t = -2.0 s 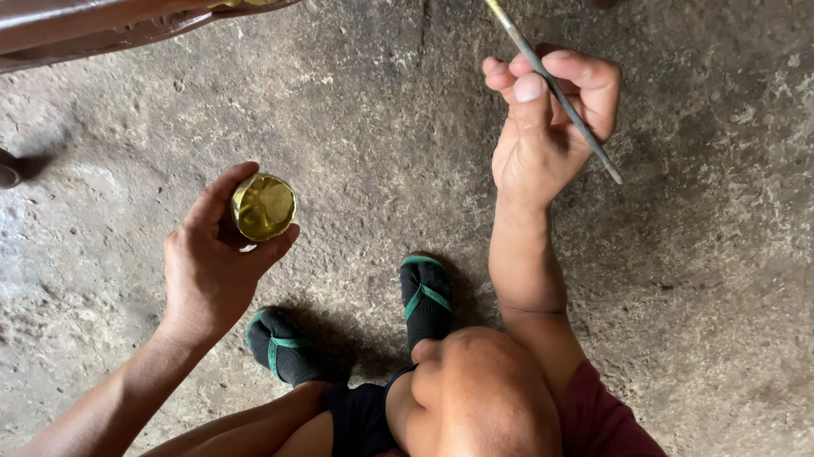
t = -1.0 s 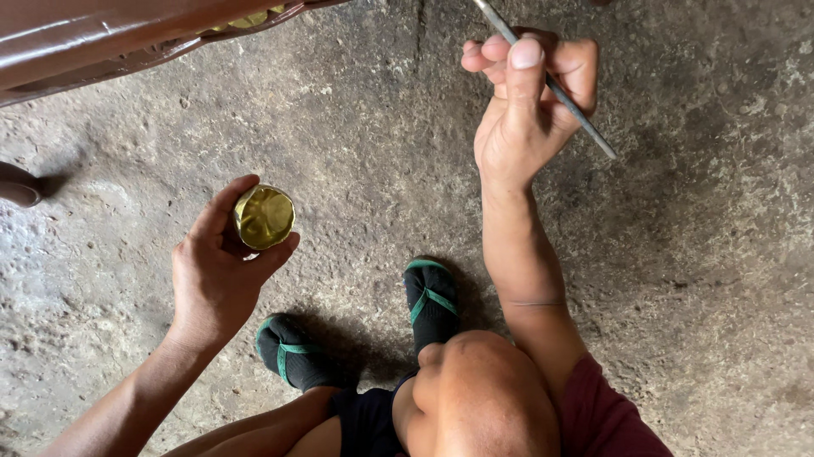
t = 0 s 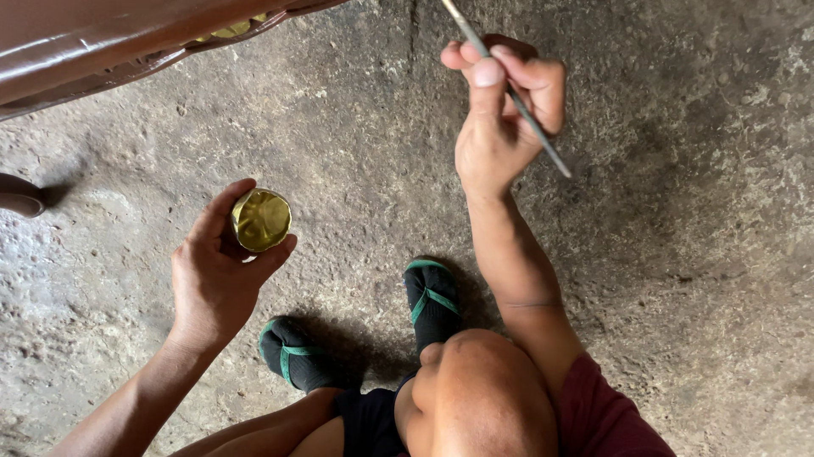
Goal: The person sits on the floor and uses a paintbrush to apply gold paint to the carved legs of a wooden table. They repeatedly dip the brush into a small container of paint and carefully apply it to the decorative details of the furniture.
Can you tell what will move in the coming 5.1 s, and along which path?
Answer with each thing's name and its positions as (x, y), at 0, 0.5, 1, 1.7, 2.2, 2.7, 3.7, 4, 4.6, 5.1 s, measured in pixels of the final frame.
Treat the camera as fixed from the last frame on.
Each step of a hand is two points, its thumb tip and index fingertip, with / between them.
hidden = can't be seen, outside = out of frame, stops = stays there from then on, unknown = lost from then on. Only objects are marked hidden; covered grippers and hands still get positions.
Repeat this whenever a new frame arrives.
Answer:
small round container of gold paint: (259, 221) (269, 204) (268, 214) (269, 215) (271, 216) (276, 217) (270, 217) stops
thin grey-handled paintbrush: (501, 80) (396, 215) (365, 214) (400, 155) (511, 85) (525, 69) (475, 91) (531, 87) (516, 64) (528, 65)
left hand: (288, 243)/(247, 186) (292, 227)/(250, 170) (289, 236)/(244, 179) (296, 241)/(245, 174) (300, 240)/(256, 175) (301, 240)/(265, 179) (297, 242)/(259, 180) stops
right hand: (489, 62)/(499, 60) (360, 214)/(367, 205) (323, 209)/(328, 200) (395, 160)/(395, 147) (493, 71)/(510, 59) (501, 50)/(519, 37) (454, 70)/(468, 66) (520, 75)/(531, 74) (490, 36)/(500, 42) (496, 35)/(507, 39)

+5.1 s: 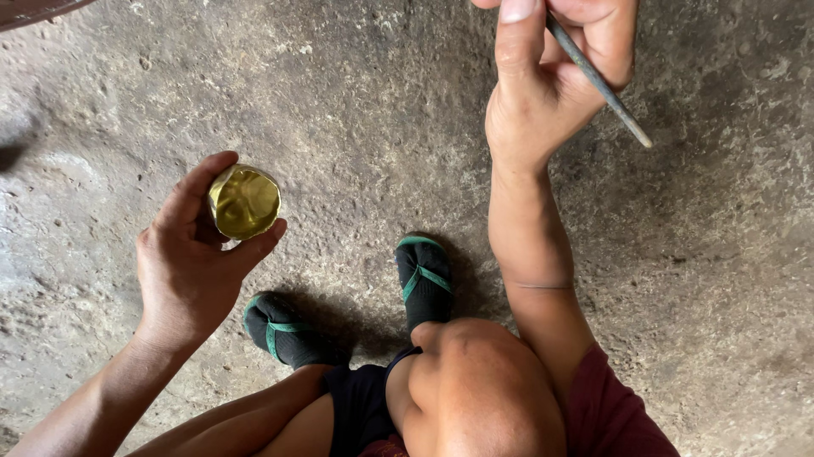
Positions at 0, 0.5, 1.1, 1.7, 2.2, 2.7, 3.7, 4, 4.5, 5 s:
small round container of gold paint: (244, 203) (243, 202) (238, 202) (237, 202) (239, 202) (238, 201) (244, 198) (236, 190) (181, 225) (83, 263)
thin grey-handled paintbrush: (560, 36) (539, 64) (513, 56) (503, 54) (510, 65) (497, 64) (476, 70) (462, 75) (312, 214) (203, 358)
left hand: (275, 226)/(229, 159) (275, 224)/(231, 158) (268, 224)/(223, 158) (270, 224)/(223, 159) (270, 222)/(223, 157) (270, 224)/(223, 158) (275, 227)/(229, 154) (268, 220)/(221, 150) (218, 252)/(144, 180) (136, 284)/(36, 224)
right hand: outside (508, 39)/(530, 20) (490, 27)/(503, 32) (479, 22)/(492, 32) (480, 28)/(497, 27) (468, 30)/(488, 24) (466, 64)/(490, 56) (450, 82)/(477, 61) (302, 223)/(317, 196) (187, 347)/(172, 343)

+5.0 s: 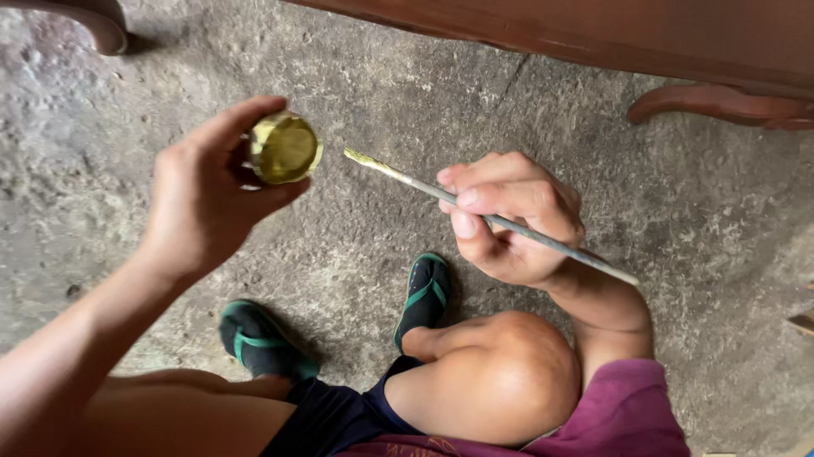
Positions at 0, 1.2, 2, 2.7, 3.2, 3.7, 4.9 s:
small round container of gold paint: (282, 149) (386, 138) (384, 140) (360, 117) (366, 115) stops
thin grey-handled paintbrush: (483, 212) (462, 220) (487, 205) (506, 194) (493, 186) (494, 183) (485, 190)
left hand: (301, 185)/(280, 105) (390, 162)/(388, 97) (393, 161)/(387, 94) (381, 147)/(351, 74) (390, 149)/(358, 77) (391, 150)/(360, 79) (392, 150)/(366, 79)
right hand: (459, 207)/(477, 194) (442, 202)/(458, 200) (465, 189)/(475, 190) (503, 203)/(515, 196) (488, 178)/(496, 178) (489, 173)/(497, 170) (476, 172)/(490, 174)

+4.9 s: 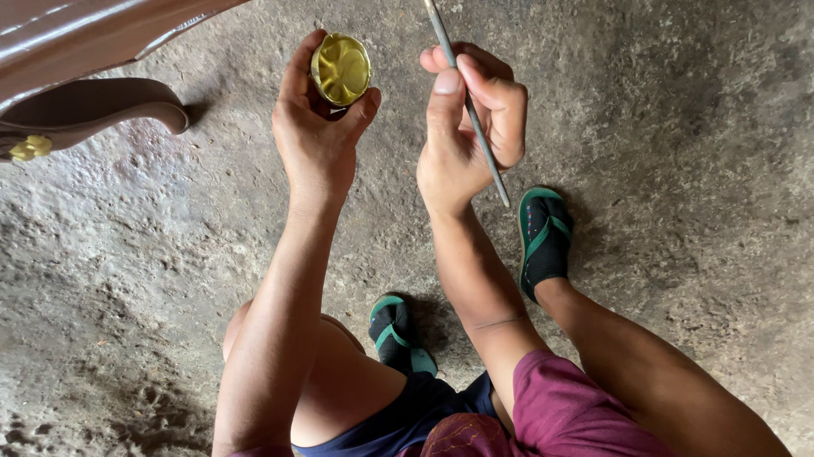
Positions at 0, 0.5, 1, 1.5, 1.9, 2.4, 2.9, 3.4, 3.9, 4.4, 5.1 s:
thin grey-handled paintbrush: (463, 91) (465, 86) (463, 84) (454, 83) (460, 83) (476, 84) (482, 83) (482, 83) (484, 91) (476, 93) (460, 138)
right hand: (442, 75)/(458, 69) (447, 73)/(466, 65) (448, 70)/(464, 64) (441, 73)/(456, 64) (446, 73)/(461, 64) (459, 71)/(474, 63) (466, 65)/(476, 63) (467, 67)/(475, 67) (466, 75)/(481, 74) (456, 72)/(473, 66) (442, 130)/(448, 119)

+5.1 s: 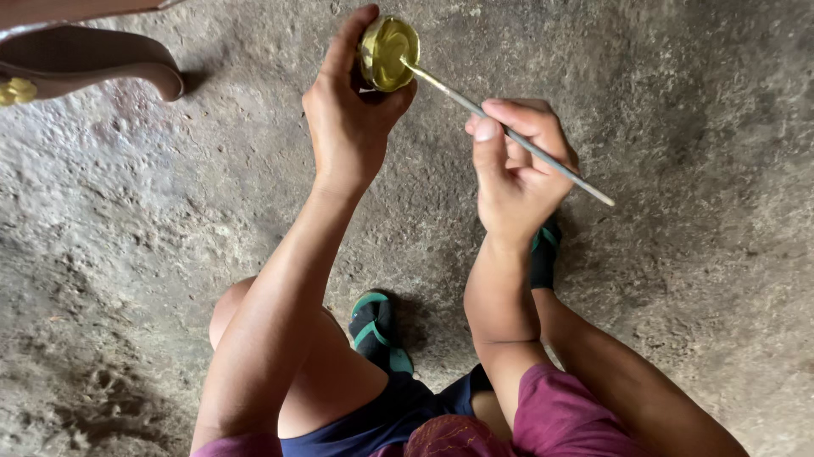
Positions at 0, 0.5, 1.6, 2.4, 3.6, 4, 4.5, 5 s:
thin grey-handled paintbrush: (502, 128) (485, 111) (550, 91) (546, 83) (556, 82) (548, 76) (568, 75) (579, 68)
right hand: (484, 118)/(494, 107) (457, 96)/(466, 83) (543, 80)/(553, 77) (534, 70)/(547, 65) (545, 64)/(553, 61) (534, 60)/(547, 52) (552, 55)/(560, 49) (576, 49)/(562, 59)

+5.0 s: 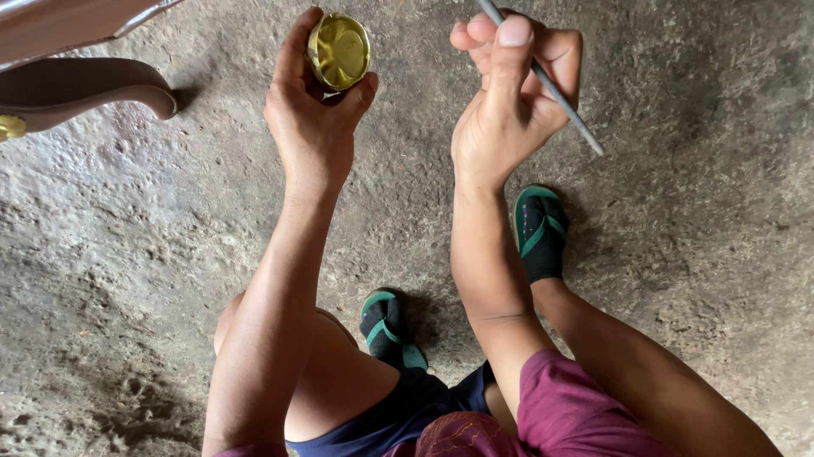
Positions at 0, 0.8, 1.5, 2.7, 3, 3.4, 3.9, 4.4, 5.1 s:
small round container of gold paint: (338, 53) (341, 54) (346, 55) (346, 62) (345, 63) (341, 62) (325, 140) (351, 139) (354, 157)
thin grey-handled paintbrush: (525, 53) (534, 50) (499, 87) (475, 116) (389, 182) (280, 323) (549, 104) (549, 70) (457, 20)
left hand: (373, 77)/(312, 15) (374, 79)/(318, 16) (380, 83)/(327, 18) (379, 85)/(326, 22) (380, 86)/(320, 22) (369, 82)/(305, 18) (358, 173)/(307, 108) (378, 164)/(330, 106) (373, 177)/(328, 121)
right hand: (517, 34)/(509, 44) (527, 34)/(520, 40) (485, 70)/(494, 63) (464, 106)/(473, 99) (386, 195)/(399, 183) (293, 345)/(263, 338) (506, 123)/(519, 85) (501, 83)/(522, 49) (420, 4)/outside

